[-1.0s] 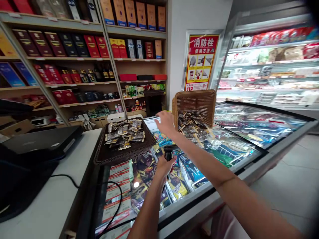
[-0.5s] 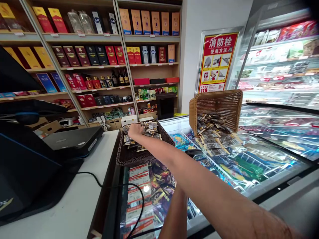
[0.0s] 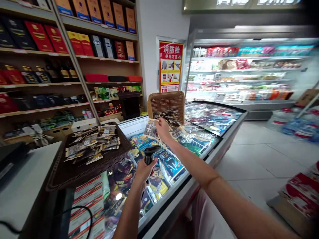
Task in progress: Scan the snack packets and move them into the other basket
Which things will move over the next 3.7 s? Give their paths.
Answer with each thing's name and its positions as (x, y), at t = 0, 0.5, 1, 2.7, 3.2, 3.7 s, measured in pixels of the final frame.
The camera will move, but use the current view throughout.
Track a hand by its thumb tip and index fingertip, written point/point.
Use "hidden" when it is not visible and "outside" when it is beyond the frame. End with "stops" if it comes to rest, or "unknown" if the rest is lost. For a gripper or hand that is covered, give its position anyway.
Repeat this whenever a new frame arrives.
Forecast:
black barcode scanner: (154, 154) (158, 152) (158, 151) (147, 156) (160, 152) (160, 152)
clear and gold snack packet: (151, 129) (175, 131) (174, 130) hidden hidden hidden
clear and gold snack packet: hidden hidden hidden (122, 130) (170, 131) (169, 132)
right hand: (155, 121)/(154, 123) (174, 127)/(174, 129) (180, 126)/(179, 127) (125, 125)/(129, 127) (171, 123)/(173, 128) (170, 124)/(175, 130)

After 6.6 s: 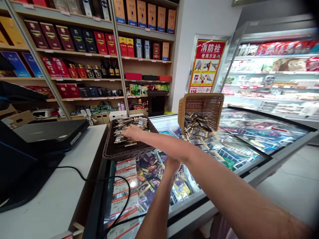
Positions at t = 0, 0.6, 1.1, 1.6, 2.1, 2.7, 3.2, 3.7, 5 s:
black barcode scanner: hidden (181, 147) (189, 147) (188, 148) (188, 148) hidden hidden (183, 150) (187, 146)
clear and gold snack packet: (121, 135) (196, 129) (204, 132) (213, 131) (223, 129) hidden hidden hidden hidden
clear and gold snack packet: hidden hidden hidden hidden hidden hidden (119, 138) (170, 124) (201, 133)
left hand: (184, 156)/(182, 158) (191, 155)/(181, 157) (195, 157)/(185, 158) stops
right hand: (131, 135)/(125, 136) (202, 131)/(199, 126) (204, 128)/(203, 126) (216, 130)/(216, 129) (221, 131)/(225, 129) (180, 125)/(179, 122) (113, 138)/(119, 141) (172, 121)/(175, 124) (202, 126)/(200, 130)

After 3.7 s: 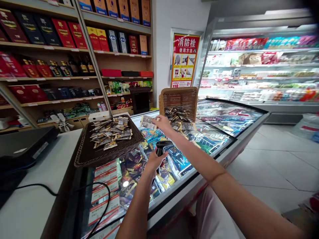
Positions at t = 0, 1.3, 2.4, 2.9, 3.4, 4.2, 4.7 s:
black barcode scanner: (161, 147) (165, 142) (156, 145) hidden hidden (157, 144) (165, 141)
clear and gold snack packet: (149, 123) (180, 128) hidden hidden hidden hidden hidden
clear and gold snack packet: hidden hidden hidden hidden (109, 136) (153, 121) (180, 125)
left hand: (173, 151)/(164, 154) (171, 150)/(164, 152) (166, 147)/(159, 152) unknown
right hand: (150, 120)/(154, 122) (179, 121)/(179, 125) (160, 121)/(159, 120) (108, 129)/(101, 120) (119, 140)/(109, 138) (155, 121)/(157, 115) (184, 118)/(184, 122)

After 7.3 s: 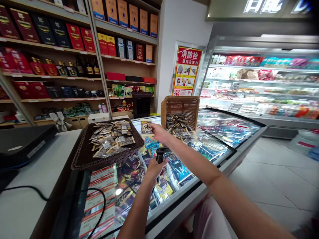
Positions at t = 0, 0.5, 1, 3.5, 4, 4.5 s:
clear and gold snack packet: (147, 127) (162, 129) (175, 130) hidden hidden hidden
clear and gold snack packet: hidden hidden hidden hidden (104, 145) (128, 128)

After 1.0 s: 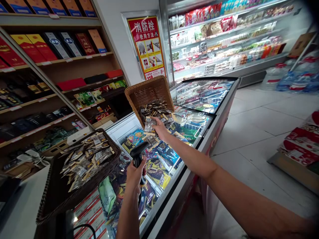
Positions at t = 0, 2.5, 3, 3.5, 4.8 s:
black barcode scanner: (138, 153) (139, 157) (139, 157) (138, 158) (144, 150)
clear and gold snack packet: hidden hidden (78, 176) (87, 152) (165, 121)
right hand: (151, 125)/(149, 119) (145, 124)/(144, 118) (69, 184)/(72, 172) (86, 158)/(92, 143) (160, 118)/(164, 119)

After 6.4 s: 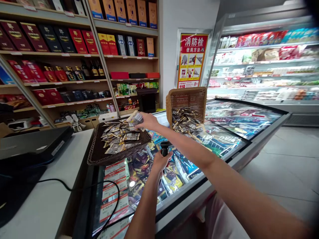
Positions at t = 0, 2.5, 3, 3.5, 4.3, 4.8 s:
black barcode scanner: (165, 147) (163, 144) (163, 147) (164, 149) (174, 142) (174, 142)
clear and gold snack packet: hidden hidden (127, 140) (130, 120) (192, 125) (193, 124)
right hand: (134, 128)/(137, 119) (169, 121)/(168, 118) (128, 144)/(127, 140) (132, 126)/(134, 122) (188, 121)/(194, 128) (188, 122)/(193, 127)

